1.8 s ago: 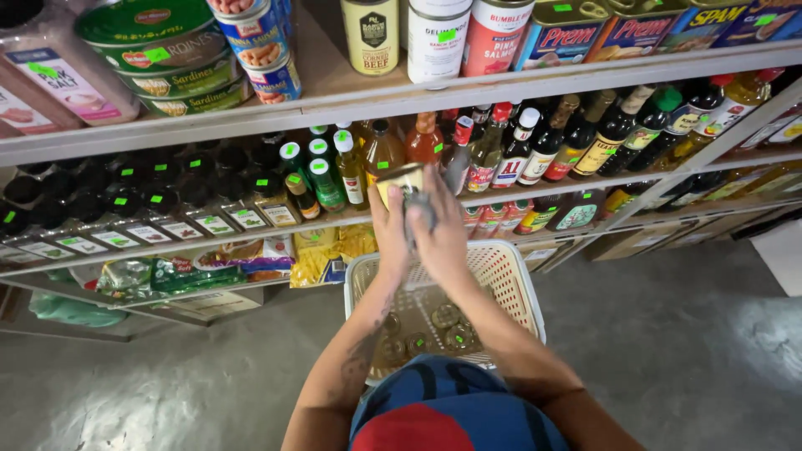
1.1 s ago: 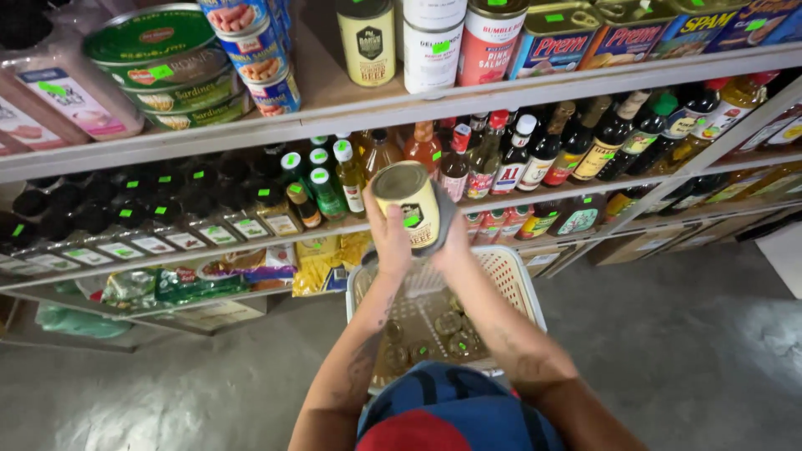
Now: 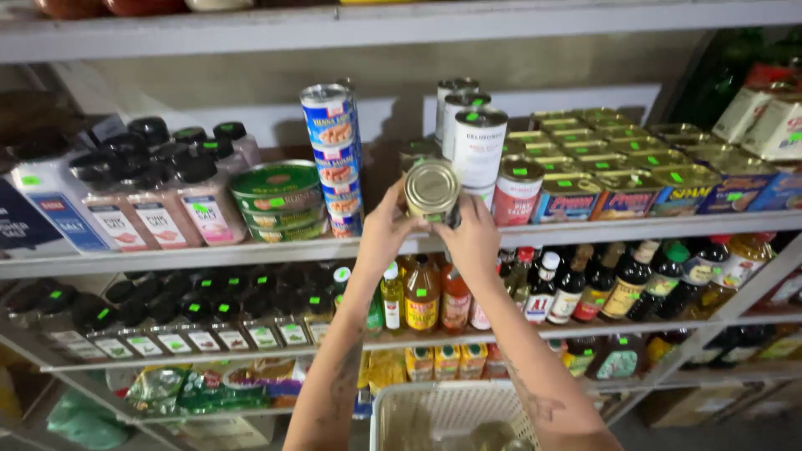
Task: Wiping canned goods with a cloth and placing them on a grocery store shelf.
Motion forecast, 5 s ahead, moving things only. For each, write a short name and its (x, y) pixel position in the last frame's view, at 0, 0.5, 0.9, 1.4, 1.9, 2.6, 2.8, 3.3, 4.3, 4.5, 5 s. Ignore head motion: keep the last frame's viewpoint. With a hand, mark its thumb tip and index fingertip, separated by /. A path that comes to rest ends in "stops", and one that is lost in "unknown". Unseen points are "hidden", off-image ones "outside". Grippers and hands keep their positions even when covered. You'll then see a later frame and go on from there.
gray cloth: (454, 220) (454, 258) (452, 251) (452, 254) (446, 236) (439, 237) (437, 235) (435, 233) hidden hidden hidden
cream corned beef can with sticker on label: (431, 193) (427, 209) (423, 214) (422, 210) (421, 204) (419, 204) (418, 203) (418, 201) (416, 193) stops
left hand: (426, 222)/(410, 177) (426, 235)/(407, 202) (424, 239)/(403, 209) (423, 234)/(402, 208) (424, 230)/(401, 209) (418, 230)/(399, 212) (418, 230)/(401, 214) (415, 226)/(398, 214) (412, 219)/(398, 221) stops
right hand: (428, 227)/(459, 193) (423, 241)/(452, 219) (430, 239)/(451, 220) (434, 234)/(452, 220) (433, 234)/(452, 229) (430, 241)/(433, 223) (431, 242)/(433, 221) (431, 239)/(434, 215) (427, 237)/(430, 211) (427, 238)/(428, 215) (427, 238)/(430, 219)

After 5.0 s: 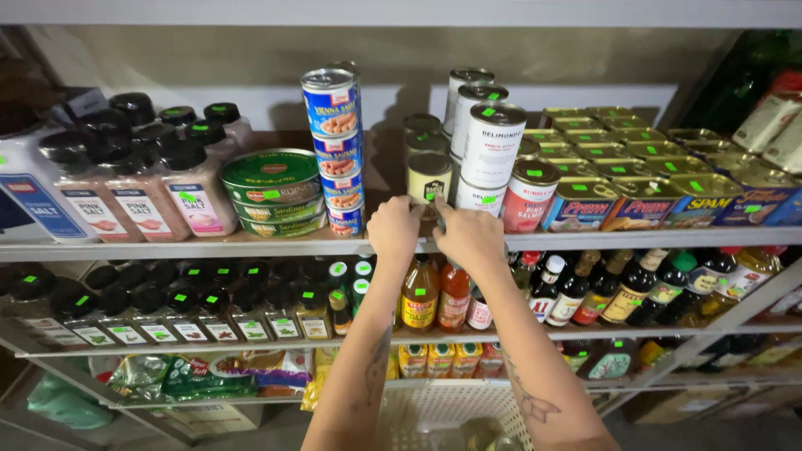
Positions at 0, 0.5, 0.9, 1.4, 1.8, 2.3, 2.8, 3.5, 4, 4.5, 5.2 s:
gray cloth: hidden (505, 313) (489, 431) (486, 441) (525, 395) (477, 340) (456, 323) (479, 397) (456, 373) (468, 364) (461, 313)
cream corned beef can with sticker on label: (430, 179) hidden hidden hidden hidden (435, 197) stops
cream corned beef can with sticker on lid: hidden hidden hidden (479, 435) (488, 405) (479, 373) (453, 363) (457, 356) (436, 332) (423, 330) (441, 341)
left hand: (421, 210)/(409, 212) (495, 330)/(494, 290) (485, 443)/(478, 428) outside/(457, 440) (501, 440)/(482, 376) (494, 397)/(464, 342) (433, 330)/(432, 316) (430, 332)/(438, 316) (445, 333)/(440, 319) (380, 321)/(403, 309) (438, 330)/(427, 308)
right hand: (437, 231)/(440, 212) (494, 311)/(501, 293) (491, 432)/(495, 416) (493, 450)/(486, 422) (533, 384)/(531, 368) (488, 321)/(488, 316) (471, 318)/(468, 290) (484, 326)/(462, 324) (450, 330)/(454, 298) (480, 349)/(478, 333) (465, 326)/(465, 292)

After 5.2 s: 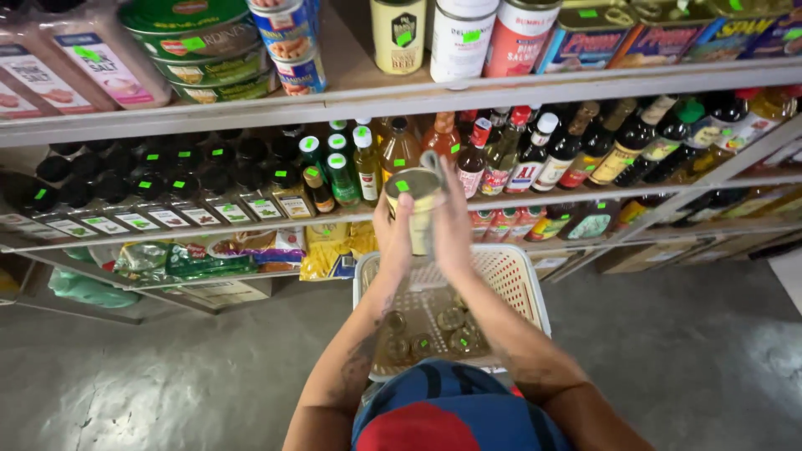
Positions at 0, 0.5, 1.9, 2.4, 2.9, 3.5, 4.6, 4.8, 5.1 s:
gray cloth: (432, 175) (427, 189) (450, 220) (443, 212) (444, 186) (418, 257) (450, 138) (430, 100) (430, 104)
cream corned beef can with sticker on lid: (415, 207) (408, 191) (415, 206) (394, 192) (395, 188) (381, 194) (421, 47) (410, 11) (405, 23)
left hand: (411, 195)/(400, 176) (424, 182)/(405, 170) (402, 194)/(398, 178) (395, 191)/(367, 167) (396, 186)/(395, 176) (392, 193)/(351, 171) (450, 112)/outside (433, 62)/outside (425, 70)/outside
right hand: (437, 187)/(437, 154) (419, 197)/(432, 156) (420, 146)/(428, 170) (453, 201)/(456, 190) (396, 218)/(405, 179) (424, 210)/(428, 208) (415, 102)/(460, 18) (405, 63)/outside (405, 75)/(440, 9)

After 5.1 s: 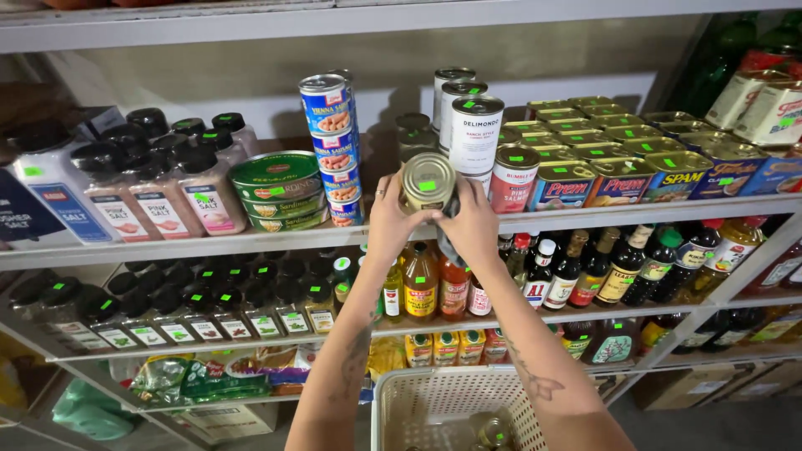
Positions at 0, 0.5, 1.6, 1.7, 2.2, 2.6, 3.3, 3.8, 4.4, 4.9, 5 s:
gray cloth: (449, 238) (449, 242) (447, 239) (447, 233) (445, 232) (442, 233) (436, 215) (436, 248) stops
left hand: (444, 217)/(408, 168) (446, 219)/(410, 174) (434, 201)/(406, 186) (437, 204)/(404, 187) (438, 203)/(408, 196) (439, 203)/(410, 187) (433, 199)/(403, 182) (405, 156)/(405, 167) stops
right hand: (428, 217)/(454, 174) (436, 217)/(458, 180) (433, 217)/(454, 192) (436, 217)/(454, 194) (434, 219)/(449, 194) (432, 218)/(449, 195) (430, 216)/(445, 205) (434, 218)/(425, 188) stops

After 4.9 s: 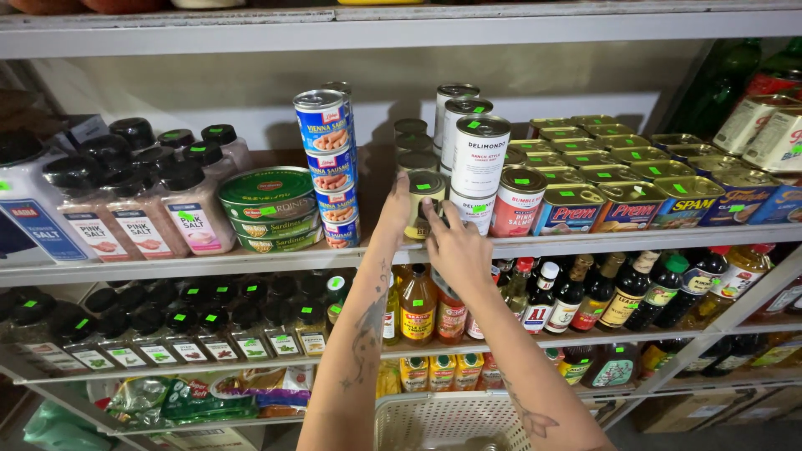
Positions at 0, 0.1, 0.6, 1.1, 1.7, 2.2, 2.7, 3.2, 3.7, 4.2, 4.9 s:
gray cloth: (438, 273) (438, 273) (439, 275) (439, 272) (466, 289) (492, 305) outside outside (492, 438) (468, 362) (459, 321)
cream corned beef can with plain lid: hidden hidden hidden hidden hidden hidden hidden (468, 450) (471, 426) (460, 364) (442, 348)
left hand: (406, 169)/(407, 175) (404, 170)/(406, 177) (406, 166)/(408, 171) (405, 162)/(408, 169) (402, 161)/(406, 168) (443, 247)/(445, 227) (464, 450)/(463, 450) outside outside/(470, 398) (487, 385)/(470, 343) (434, 320)/(426, 305)
right hand: (433, 237)/(427, 205) (433, 236)/(427, 202) (434, 232)/(428, 198) (434, 234)/(427, 195) (431, 232)/(424, 192) (492, 281)/(489, 262) (492, 430)/(494, 430) outside/(466, 437) outside/(465, 404) (464, 348)/(464, 324) (468, 294)/(449, 300)

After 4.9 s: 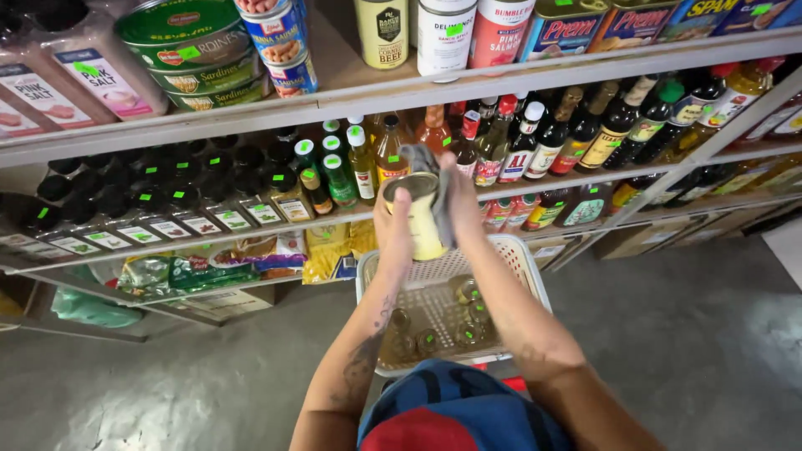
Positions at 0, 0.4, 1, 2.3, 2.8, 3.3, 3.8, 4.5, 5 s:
gray cloth: (434, 188) (447, 227) (415, 216) (432, 185) (434, 160) (436, 194) (447, 221) (423, 210) (433, 163)
cream corned beef can with plain lid: (417, 215) (409, 212) (403, 190) (424, 194) (404, 190) (408, 180) (418, 190) (395, 166) (421, 190)
left hand: (407, 188)/(399, 175) (369, 195)/(387, 175) (385, 188)/(395, 182) (444, 219)/(416, 167) (420, 192)/(406, 163) (416, 175)/(392, 161) (390, 164)/(396, 146) (419, 177)/(364, 151) (447, 215)/(408, 159)
right hand: (442, 158)/(424, 168) (431, 189)/(424, 190) (402, 179)/(407, 143) (440, 174)/(434, 167) (402, 198)/(393, 166) (430, 181)/(438, 189) (448, 170)/(438, 175) (426, 169)/(429, 177) (427, 174)/(430, 148)

